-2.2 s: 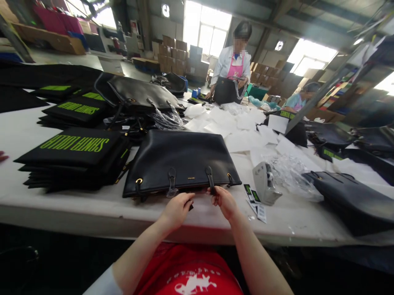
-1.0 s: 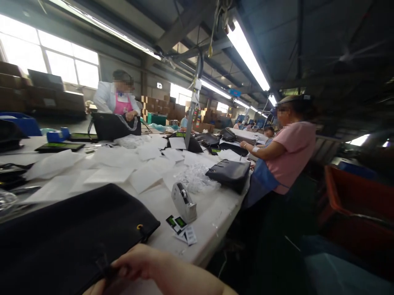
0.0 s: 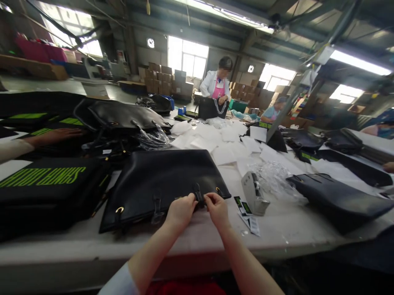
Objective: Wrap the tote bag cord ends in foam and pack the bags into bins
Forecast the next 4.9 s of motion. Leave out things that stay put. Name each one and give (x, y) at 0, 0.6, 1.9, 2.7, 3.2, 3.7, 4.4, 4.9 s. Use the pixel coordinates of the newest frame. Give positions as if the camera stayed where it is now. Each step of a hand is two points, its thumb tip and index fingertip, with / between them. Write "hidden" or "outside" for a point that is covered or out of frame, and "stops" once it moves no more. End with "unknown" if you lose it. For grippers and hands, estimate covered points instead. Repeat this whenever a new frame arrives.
black hang tag: (196, 206) (190, 201) (189, 201) (189, 202) (190, 203) stops
left hand: (194, 203)/(192, 205) (191, 183)/(188, 191) (192, 182)/(188, 192) (193, 182)/(190, 192) (191, 184)/(190, 192) (191, 187)/(192, 188) (193, 189)/(194, 191) (193, 189)/(194, 192)
right hand: (205, 196)/(204, 198) (197, 177)/(198, 180) (193, 187)/(193, 184) (194, 188)/(196, 184) (190, 191)/(191, 193) (190, 190)/(191, 193) (195, 189)/(194, 180) (195, 189)/(194, 180)

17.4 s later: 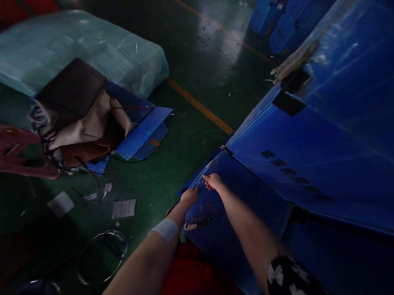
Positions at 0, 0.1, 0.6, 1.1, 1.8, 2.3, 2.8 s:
blue corrugated plastic bin: (225, 205) (224, 205) (218, 208) (229, 211) (229, 206) (230, 209) (232, 212)
left hand: (199, 190)/(195, 193) (196, 191)/(195, 198) (194, 211)/(190, 220) (193, 204)/(189, 213) (191, 195)/(186, 203) unknown
right hand: (203, 174)/(205, 183) (202, 174)/(205, 184) (202, 182)/(205, 188) (252, 236)/(254, 232) (252, 227)/(255, 227) unknown

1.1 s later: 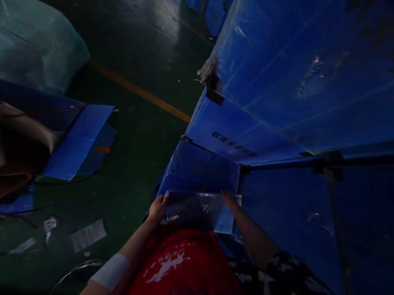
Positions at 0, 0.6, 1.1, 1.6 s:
left hand: (169, 194)/(167, 203) (165, 187)/(162, 196) unknown

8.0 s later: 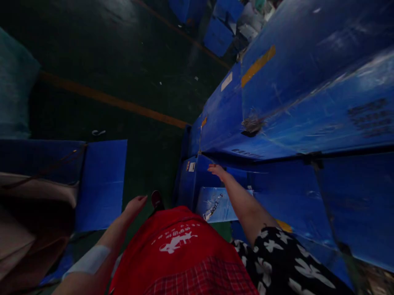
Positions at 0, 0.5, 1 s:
blue corrugated plastic bin: (215, 187) (230, 193) (234, 203)
left hand: (146, 197)/(145, 201) (169, 200)/(166, 204) (208, 188)/(208, 182)

